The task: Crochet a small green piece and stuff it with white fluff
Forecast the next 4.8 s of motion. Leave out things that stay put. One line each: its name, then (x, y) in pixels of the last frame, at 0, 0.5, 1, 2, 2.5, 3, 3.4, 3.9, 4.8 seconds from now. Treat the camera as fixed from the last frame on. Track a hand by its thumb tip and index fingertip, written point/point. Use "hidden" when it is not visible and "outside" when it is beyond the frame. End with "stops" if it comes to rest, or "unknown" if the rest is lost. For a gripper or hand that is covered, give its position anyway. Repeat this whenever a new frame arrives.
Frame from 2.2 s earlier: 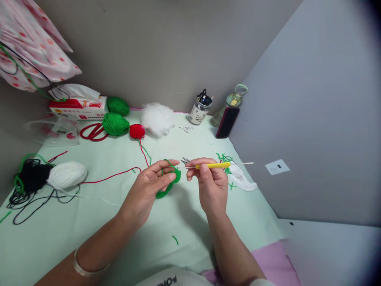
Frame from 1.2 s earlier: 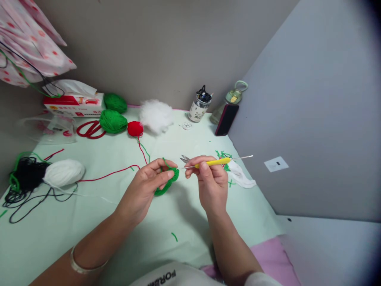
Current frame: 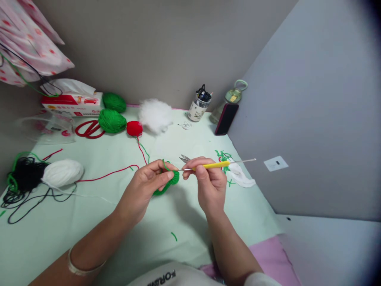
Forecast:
yellow-handled crochet hook: (214, 165) (211, 162) (215, 169) (218, 173) (217, 173) (210, 193) (203, 194) (213, 171) (206, 172)
left hand: (176, 171)/(177, 173) (177, 171)/(177, 166) (176, 172)/(177, 166) (177, 169)/(174, 169) (177, 169)/(173, 170) (178, 171)/(173, 151) (180, 174)/(168, 146) (180, 172)/(179, 158) (180, 175)/(168, 146)
right hand: (198, 164)/(189, 167) (200, 161)/(191, 165) (198, 167)/(187, 170) (201, 168)/(191, 169) (199, 169)/(188, 170) (189, 178)/(180, 174) (186, 176)/(177, 171) (194, 165)/(186, 164) (183, 171)/(178, 170)

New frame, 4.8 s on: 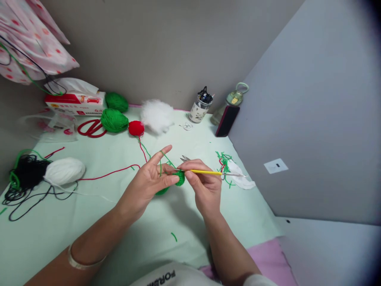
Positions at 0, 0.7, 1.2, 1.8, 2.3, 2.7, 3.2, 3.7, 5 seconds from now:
yellow-handled crochet hook: (208, 172) (211, 162) (191, 205) (191, 199) (212, 168) (213, 162) (218, 186) (188, 209) (213, 189)
small green crochet piece: (180, 178) (178, 176) (175, 174) (173, 171) (176, 173) (175, 174) (174, 174) (178, 170) (174, 170)
left hand: (182, 175)/(170, 146) (179, 171)/(171, 145) (181, 174)/(168, 147) (178, 170)/(173, 150) (179, 169)/(180, 157) (177, 169)/(178, 157) (178, 171)/(176, 156) (180, 173)/(175, 156) (172, 169)/(169, 147)
right hand: (185, 172)/(181, 170) (197, 163)/(190, 167) (183, 182)/(171, 178) (183, 177)/(173, 173) (191, 166)/(185, 166) (201, 162)/(191, 165) (194, 179)/(185, 177) (180, 182)/(171, 178) (190, 180)/(182, 176)

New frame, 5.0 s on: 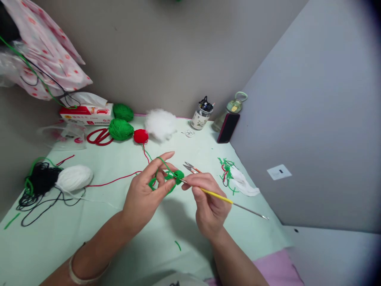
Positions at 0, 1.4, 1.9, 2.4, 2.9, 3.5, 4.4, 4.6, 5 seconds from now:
yellow-handled crochet hook: (215, 195) (209, 192) (211, 194) (204, 203) (218, 179) (211, 184) (214, 177) (215, 176) (216, 174)
left hand: (176, 176)/(173, 155) (178, 178)/(177, 159) (177, 170)/(178, 161) (180, 176)/(174, 159) (180, 175)/(176, 156) (182, 177)/(175, 155) (180, 177)/(178, 160) stops
right hand: (194, 187)/(186, 182) (186, 185)/(178, 181) (188, 184)/(179, 180) (185, 185)/(177, 179) (200, 176)/(190, 177) (192, 178)/(183, 177) (195, 174)/(189, 173) (197, 172)/(190, 172) (200, 171)/(192, 172)

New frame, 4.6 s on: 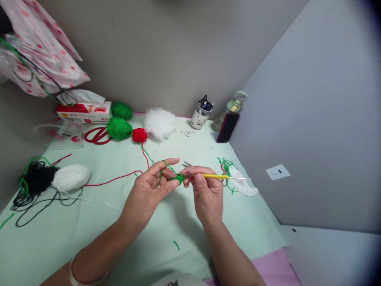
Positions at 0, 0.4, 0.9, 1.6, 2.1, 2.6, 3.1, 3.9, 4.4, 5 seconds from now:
yellow-handled crochet hook: (214, 176) (216, 174) (219, 173) (219, 178) (214, 168) (214, 181) (219, 172) (219, 180) (216, 181) (213, 180)
left hand: (180, 178)/(178, 161) (181, 175)/(177, 158) (179, 174)/(179, 162) (179, 175)/(180, 166) (183, 179)/(183, 166) (184, 182)/(172, 149) (179, 175)/(173, 153) (179, 174)/(175, 157) (182, 178)/(179, 161) (182, 177)/(181, 162)
right hand: (196, 172)/(189, 172) (200, 171)/(191, 172) (206, 172)/(195, 174) (204, 174)/(193, 176) (203, 169)/(194, 177) (195, 177)/(185, 179) (206, 171)/(195, 177) (202, 176)/(192, 176) (197, 175)/(188, 176) (196, 175)/(188, 176)

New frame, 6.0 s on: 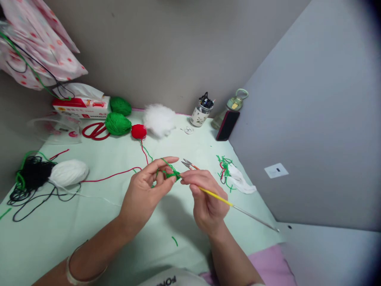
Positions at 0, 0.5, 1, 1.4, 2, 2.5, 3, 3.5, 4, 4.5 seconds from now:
yellow-handled crochet hook: (215, 196) (223, 180) (218, 169) (214, 173) (211, 170) (209, 175) (203, 164) (210, 167) (213, 173) (213, 175)
small green crochet piece: (175, 176) (175, 176) (176, 181) (179, 178) (179, 179) (180, 180) (184, 179) (176, 182) (179, 180) (176, 179)
left hand: (179, 175)/(178, 161) (180, 172)/(180, 158) (181, 177)/(184, 159) (187, 179)/(184, 159) (183, 176)/(178, 153) (186, 180)/(184, 157) (183, 183)/(182, 160) (181, 178)/(180, 155) (186, 178)/(180, 155) (183, 177)/(171, 149)
right hand: (193, 184)/(183, 181) (201, 176)/(191, 175) (206, 169)/(195, 173) (195, 170)/(186, 171) (196, 168)/(188, 170) (195, 170)/(186, 172) (198, 162)/(190, 166) (200, 165)/(190, 171) (195, 169)/(187, 172) (195, 170)/(186, 171)

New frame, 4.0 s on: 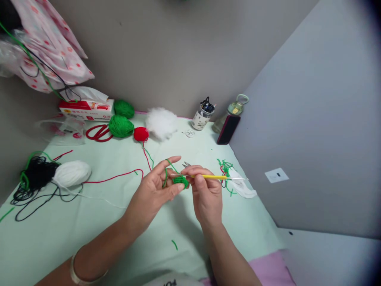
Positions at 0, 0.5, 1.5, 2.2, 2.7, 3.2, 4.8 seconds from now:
yellow-handled crochet hook: (214, 177) (215, 179) (210, 182) (225, 172) (238, 172) (209, 168) (223, 172)
small green crochet piece: (181, 183) (178, 182) (179, 184) (211, 204) (239, 211) (194, 191) (209, 204)
loose coil of green yarn: (165, 192) (165, 192) (165, 192) (163, 187) (158, 188) (152, 188) (153, 241)
left hand: (188, 181)/(182, 158) (185, 180)/(174, 152) (183, 174)/(178, 156) (164, 176)/(166, 175) unknown
right hand: (197, 173)/(189, 175) (196, 174)/(188, 174) (193, 176)/(186, 175) (225, 178)/(222, 188) (245, 183)/(232, 194) (203, 169)/(195, 176) (221, 176)/(215, 188)

